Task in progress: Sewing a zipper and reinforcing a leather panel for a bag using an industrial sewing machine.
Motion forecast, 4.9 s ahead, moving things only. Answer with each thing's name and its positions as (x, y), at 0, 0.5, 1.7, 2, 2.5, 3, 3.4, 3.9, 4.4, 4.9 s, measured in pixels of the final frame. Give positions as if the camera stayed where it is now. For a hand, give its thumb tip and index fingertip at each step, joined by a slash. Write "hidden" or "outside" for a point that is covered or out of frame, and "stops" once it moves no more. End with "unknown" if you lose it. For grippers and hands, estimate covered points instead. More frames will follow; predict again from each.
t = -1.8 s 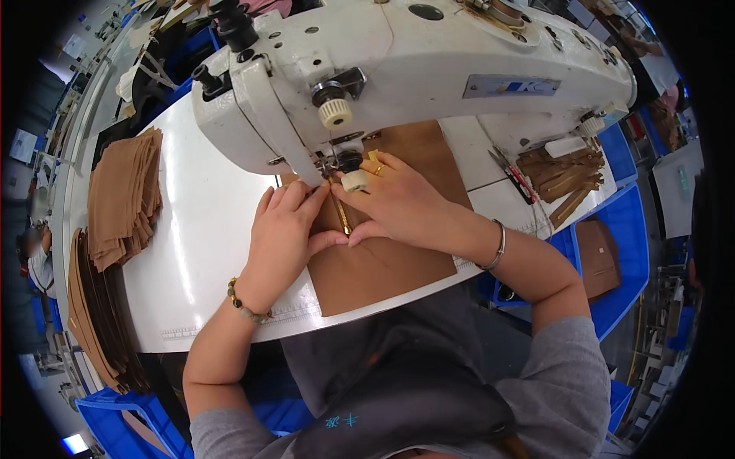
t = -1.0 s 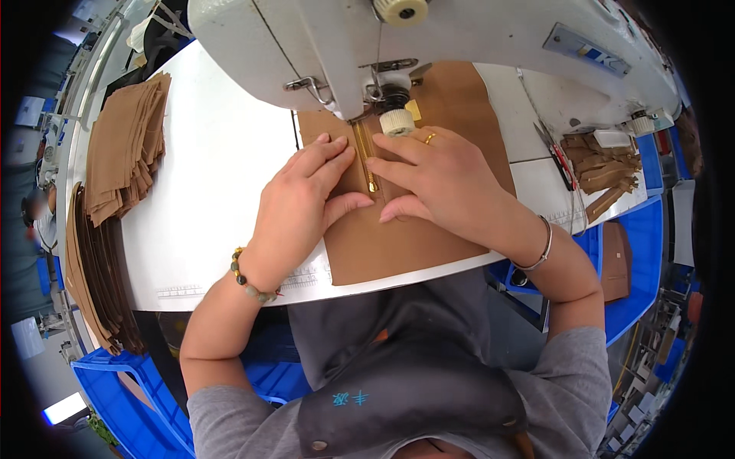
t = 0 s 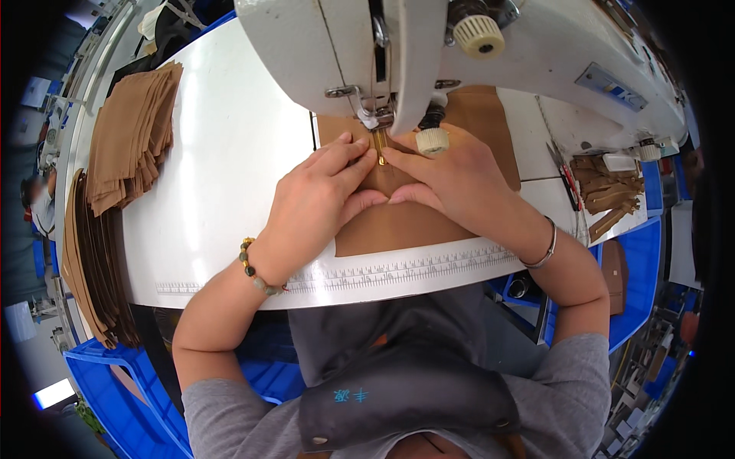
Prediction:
brown leather bag panel with gold zipper and plate: (411, 149) (409, 140) (409, 123) (410, 122) (410, 121) (449, 166) (439, 169) (440, 168) (435, 164) (433, 163)
left hand: (376, 200)/(371, 155) (379, 208)/(371, 158) (381, 188)/(369, 139) (379, 188)/(370, 141) (380, 185)/(369, 142) (375, 194)/(368, 152) (383, 201)/(373, 150) (385, 199)/(371, 148) unknown
right hand: (398, 202)/(400, 163) (400, 203)/(396, 164) (394, 175)/(393, 148) (394, 174)/(394, 148) (399, 169)/(399, 144) (401, 235)/(400, 207) (397, 187)/(397, 156) (395, 185)/(394, 140) (391, 178)/(397, 136) (405, 144)/(424, 133)

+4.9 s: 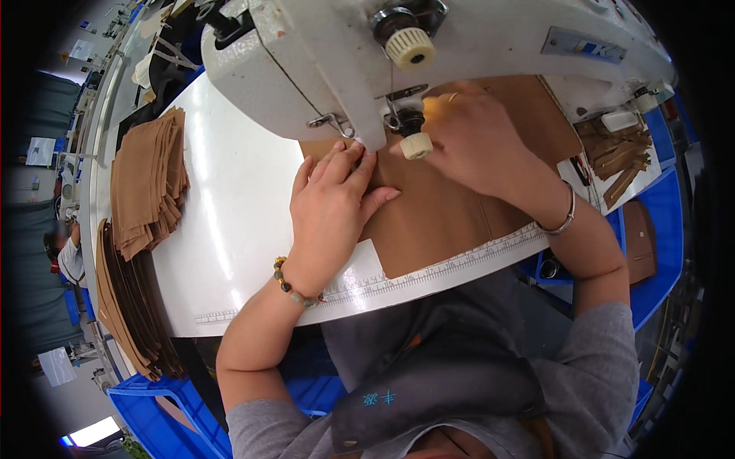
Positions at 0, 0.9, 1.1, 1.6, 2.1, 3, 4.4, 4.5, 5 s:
brown leather bag panel with gold zipper and plate: (439, 161) (439, 149) (445, 135) (445, 135) (443, 130) (448, 257) (441, 252) (433, 248) (428, 245)
red and black thread snips: (579, 169) (579, 169) (579, 169) (579, 169) (579, 169) (461, 186) (510, 121) (532, 121) (532, 121)
left hand: (392, 193)/(369, 152) (353, 166)/(333, 161) (313, 144)/(298, 174) (339, 159)/(321, 158) (399, 234)/(405, 199) (388, 331)/(411, 306) (389, 323)/(408, 309) (383, 317)/(399, 303) (389, 344)/(369, 293)
right hand: (403, 150)/(421, 134) (446, 201)/(460, 184) (383, 280)/(359, 241) (257, 237)/(286, 117) (366, 262)/(361, 229) (501, 186)/(484, 161) (511, 130)/(524, 125) (506, 147)/(521, 134) (432, 211)/(449, 173)

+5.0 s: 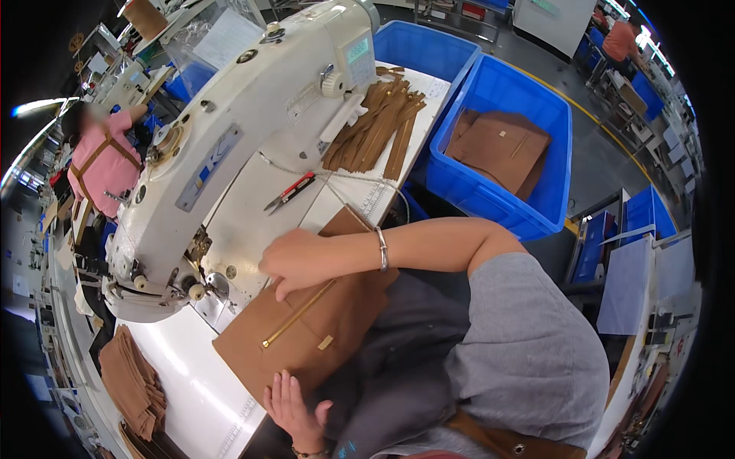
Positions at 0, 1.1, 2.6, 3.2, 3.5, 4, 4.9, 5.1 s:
brown leather bag panel with gold zipper and plate: (308, 321) (497, 140) stops
brown zipper strip with gold teeth: hidden (385, 119) (288, 303) (285, 304) (290, 315) (273, 297) (269, 289) (265, 298)
brown rectangular fabric piece: hidden hidden (130, 383) (266, 367) (271, 348) (278, 323) (283, 314) (280, 320)
left hand: (333, 401)/(289, 377) (228, 391)/(204, 383) (132, 380)/(135, 382) (254, 388)/(247, 366) (274, 377)/(262, 348) (228, 330)/(223, 335) (210, 313)/(201, 303) (243, 322)/(236, 320)
right hand: (278, 303)/(270, 273) (405, 104)/(392, 98) (290, 291)/(272, 291) (290, 291)/(269, 294) (285, 303)/(265, 305) (267, 278)/(250, 284) (261, 279)/(242, 294) (260, 291)/(239, 302)

